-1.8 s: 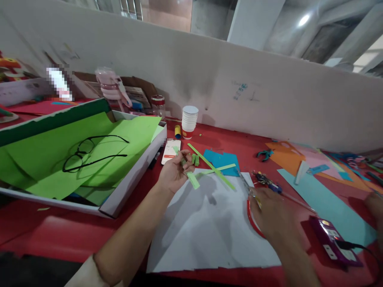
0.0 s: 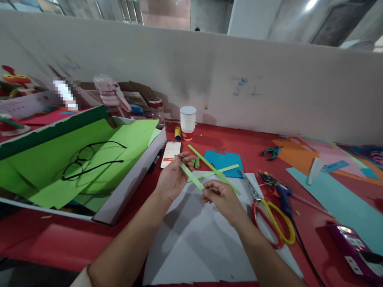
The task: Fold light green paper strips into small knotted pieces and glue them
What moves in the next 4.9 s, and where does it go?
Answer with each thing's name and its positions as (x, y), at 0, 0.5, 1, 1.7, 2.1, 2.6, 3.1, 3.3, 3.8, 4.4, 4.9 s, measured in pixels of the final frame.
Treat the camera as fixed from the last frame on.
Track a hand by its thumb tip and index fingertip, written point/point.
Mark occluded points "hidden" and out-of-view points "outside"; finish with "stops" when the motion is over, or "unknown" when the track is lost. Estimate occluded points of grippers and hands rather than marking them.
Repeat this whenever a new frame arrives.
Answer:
blue hot glue gun: (281, 191) (281, 191) (281, 191) (281, 191) (281, 191) (281, 191) (281, 191) (281, 191) (281, 191) (283, 191) (242, 210)
light green paper strip: (191, 175) (196, 163) (192, 167) (191, 169) (191, 168) (191, 170) (194, 176) (188, 172) (198, 167) (196, 171) (196, 170)
light green paper strip: hidden (206, 170) (224, 167) (224, 165) (226, 164) (221, 164) (224, 159) (213, 159) (207, 175) (203, 194) (203, 192)
left hand: (182, 155)/(187, 156) (206, 173)/(205, 178) (200, 167)/(197, 166) (210, 180)/(209, 181) (210, 178)/(208, 178) (212, 180)/(210, 178) (210, 185)/(210, 185) (208, 177)/(210, 178) (214, 182)/(212, 186) (204, 189)/(199, 192) (202, 188)/(198, 192)
right hand: (204, 190)/(202, 191) (203, 188)/(204, 191) (213, 177)/(216, 183) (214, 176)/(215, 180) (215, 176)/(216, 181) (213, 178)/(213, 181) (217, 176)/(218, 178) (213, 178)/(214, 179) (216, 194)/(217, 196) (280, 198)/(284, 200) (241, 223)/(241, 219)

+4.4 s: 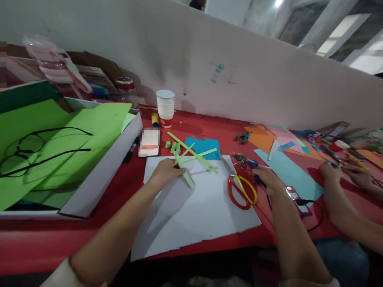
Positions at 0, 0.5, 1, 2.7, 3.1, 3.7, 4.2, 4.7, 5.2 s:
blue hot glue gun: (251, 165) (219, 182) (213, 184) (255, 162) stops
light green paper strip: (177, 155) (177, 154) (178, 155) (173, 143) (177, 146) (178, 151) (173, 151) stops
light green paper strip: (186, 175) (185, 174) (184, 173) (184, 162) (185, 160) (211, 144) (209, 144) (205, 147) (203, 149)
left hand: (186, 171)/(181, 174) (184, 171)/(180, 174) (186, 173)/(180, 172) (185, 158)/(181, 162) (188, 161)/(187, 163) (187, 159)/(185, 162) (184, 155)/(177, 152) (186, 156)/(181, 153) (187, 157)/(183, 155)
right hand: (249, 171)/(252, 172) (219, 192)/(219, 190) (215, 193)/(213, 186) (216, 160)/(212, 162) (190, 164)/(190, 162) (209, 147)/(208, 153) (202, 153)/(203, 155) (195, 154)/(196, 158) (194, 155)/(195, 158)

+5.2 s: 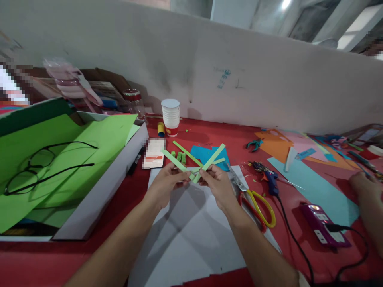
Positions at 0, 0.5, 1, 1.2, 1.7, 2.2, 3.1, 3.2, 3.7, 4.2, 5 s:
light green paper strip: (178, 164) (178, 166) (178, 169) (178, 169) (175, 168) (169, 166) (171, 170) (172, 169) (172, 170) (175, 166) (190, 174)
light green paper strip: (210, 162) (210, 160) (211, 161) (210, 161) (206, 156) (197, 148) (202, 151) (201, 151) (202, 150) (205, 151) (200, 151)
left hand: (192, 171)/(188, 168) (196, 177)/(196, 175) (197, 181)/(196, 178) (197, 181)/(195, 178) (196, 178)/(194, 175) (192, 171)/(187, 168) (196, 176)/(193, 173) (195, 176)/(192, 173) (197, 178)/(194, 176) (197, 179)/(197, 172) (197, 177)/(193, 174)
right hand: (200, 169)/(201, 172) (200, 169)/(200, 172) (201, 169)/(202, 172) (201, 168)/(202, 172) (202, 167)/(201, 172) (209, 167)/(207, 170) (198, 174)/(195, 175) (200, 173)/(196, 174) (198, 174)/(196, 175) stops

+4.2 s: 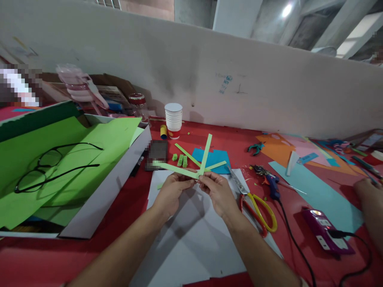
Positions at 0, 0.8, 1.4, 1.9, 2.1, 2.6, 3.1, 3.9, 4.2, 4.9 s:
light green paper strip: (177, 169) (191, 176) (213, 180) (216, 168) (215, 166) (214, 165) (199, 155) (201, 155) (206, 156) (208, 158)
light green paper strip: (206, 155) (201, 154) (189, 156) (186, 156) (186, 157) (181, 163) (177, 166) (175, 168) stops
left hand: (198, 182)/(198, 175) (198, 180)/(194, 176) (199, 178)/(197, 175) (197, 177)/(194, 175) (197, 177)/(194, 175) (196, 175)/(193, 174) (193, 173)/(188, 177) (194, 173)/(190, 178) (197, 175)/(192, 182) (198, 177)/(196, 181)
right hand: (199, 177)/(200, 179) (197, 178)/(199, 181) (196, 182)/(194, 182) (198, 177)/(197, 176) (198, 177)/(197, 176) (199, 178)/(199, 175) (205, 172)/(205, 184) (208, 171)/(207, 186) (200, 176)/(198, 180) (200, 176)/(200, 178)

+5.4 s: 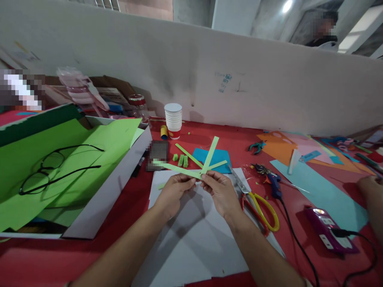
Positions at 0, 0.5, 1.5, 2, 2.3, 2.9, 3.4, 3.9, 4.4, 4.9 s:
light green paper strip: (209, 156) (205, 156) (190, 158) (186, 158) (181, 157) (181, 161) (180, 162) (179, 165) (178, 167) (176, 172)
light green paper strip: (178, 169) (200, 187) (220, 171) (218, 167) (210, 164) (214, 161) (215, 160) (209, 158) (205, 153) (205, 153)
left hand: (200, 180)/(199, 179) (200, 180)/(197, 180) (198, 174)/(196, 176) (198, 174)/(196, 175) (194, 172)/(191, 175) (197, 175)/(192, 177) (199, 176)/(196, 183) (198, 175)/(194, 183) (196, 175)/(191, 183) (199, 176)/(198, 185)

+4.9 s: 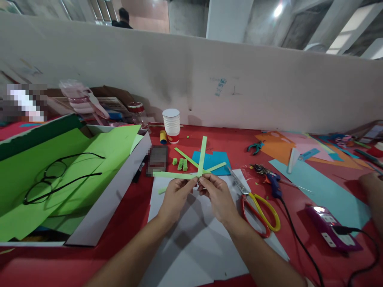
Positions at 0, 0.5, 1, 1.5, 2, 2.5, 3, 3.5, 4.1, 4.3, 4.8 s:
light green paper strip: (175, 175) (176, 178) (178, 175) (177, 173) (181, 173) (212, 187) (213, 181) (213, 174) (208, 167) stops
light green paper strip: (202, 156) (204, 157) (205, 158) (205, 161) (207, 160) (201, 162) (192, 161) (185, 163) (182, 169) stops
left hand: (197, 178)/(197, 188) (197, 180)/(197, 180) (198, 180)/(200, 185) (195, 178)/(195, 183) (197, 181)/(197, 181) (200, 182)/(198, 182) (197, 181)/(194, 176) (197, 178)/(196, 183) (198, 181)/(197, 182) (195, 179)/(197, 183) (198, 181)/(196, 185)
right hand: (201, 178)/(198, 181) (201, 177)/(202, 183) (201, 178)/(202, 182) (198, 181)/(199, 184) (201, 180)/(203, 184) (197, 185)/(198, 185) (196, 185)/(194, 182) (197, 181)/(196, 182) stops

